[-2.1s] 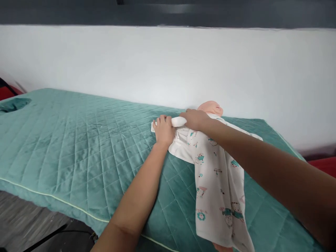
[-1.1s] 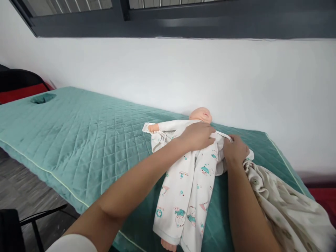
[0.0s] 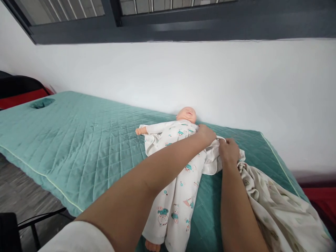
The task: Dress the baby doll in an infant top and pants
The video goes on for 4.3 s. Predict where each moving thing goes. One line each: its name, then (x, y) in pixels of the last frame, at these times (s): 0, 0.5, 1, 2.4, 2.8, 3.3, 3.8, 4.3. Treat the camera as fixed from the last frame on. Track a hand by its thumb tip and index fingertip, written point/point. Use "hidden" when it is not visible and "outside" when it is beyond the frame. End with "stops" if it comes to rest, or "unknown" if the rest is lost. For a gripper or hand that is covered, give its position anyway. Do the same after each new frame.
baby doll: (177, 137) (169, 129) (175, 137) (167, 144) stops
white pants with teal print: (176, 196) (176, 196) (176, 196) (160, 190) (162, 195) (160, 201) (160, 187) (161, 185)
white top with teal print: (213, 158) (209, 156) (212, 159) (195, 161) stops
left hand: (208, 141)/(212, 137) (196, 128)/(200, 126) (204, 139)/(207, 137) (174, 138)/(170, 141) (161, 151)/(157, 154) (156, 155)/(154, 156) (162, 141)/(161, 143) (163, 144)/(162, 145)
right hand: (222, 140)/(220, 140) (226, 140)/(228, 139) (233, 139)/(237, 137) (177, 144)/(183, 147) (185, 151)/(189, 153) (190, 164)/(191, 161) (184, 162)/(194, 146) (175, 154)/(184, 144)

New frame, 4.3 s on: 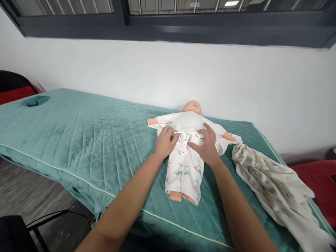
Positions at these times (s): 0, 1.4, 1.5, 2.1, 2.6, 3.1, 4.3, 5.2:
white pants with teal print: (185, 165) (184, 173) (184, 173) (184, 174) (184, 168) (185, 173) (181, 179) (185, 241)
left hand: (177, 133)/(176, 135) (176, 148)/(177, 149) (176, 150)/(176, 152) (177, 155)/(176, 152) (182, 142)/(179, 144) (177, 156)/(168, 163) (176, 209)/(170, 169) (174, 250)/(172, 225)
right hand: (189, 142)/(196, 133) (195, 157)/(198, 163) (195, 156)/(198, 162) (197, 163)/(204, 171) (195, 159)/(197, 161) (195, 160)/(197, 160) (194, 175)/(195, 172) outside/(204, 230)

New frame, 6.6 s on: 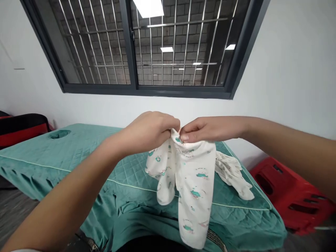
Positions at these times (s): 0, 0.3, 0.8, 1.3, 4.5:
white pants with teal print: (185, 175) (190, 171) (181, 162) (173, 157) (153, 158)
left hand: (168, 130)/(171, 138) (167, 126)/(173, 130) (168, 143)/(168, 143) (163, 137)/(155, 142) (151, 148)/(149, 149)
right hand: (182, 143)/(185, 147) (196, 153)/(192, 156) (194, 139)/(192, 143) (182, 139)/(183, 144) (170, 141)/(173, 141)

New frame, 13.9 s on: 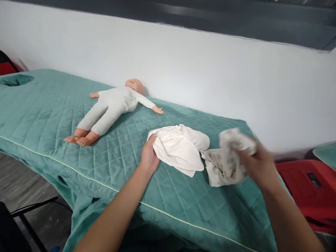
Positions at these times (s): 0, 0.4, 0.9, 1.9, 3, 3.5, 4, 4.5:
cream top with olive print: (228, 160) (214, 183) (277, 209) (267, 204) (258, 169) (326, 214) stops
plain off-white pants: (178, 148) (178, 148) (178, 147) (178, 148) (178, 148) (185, 147) (212, 151) (220, 179)
left hand: (157, 132)/(162, 130) (158, 133)/(162, 131) (158, 134)/(162, 132) (159, 136)/(162, 132) (160, 136)/(160, 133) (191, 124)/(186, 124) (184, 98)/(200, 78) (170, 96)/(198, 90)
right hand: (234, 148)/(234, 138) (219, 186)/(217, 178) (284, 214)/(287, 204) (262, 202)/(269, 196) (258, 170)/(264, 163) (201, 132)/(196, 115) (237, 109)/(234, 112) (251, 153)/(251, 147)

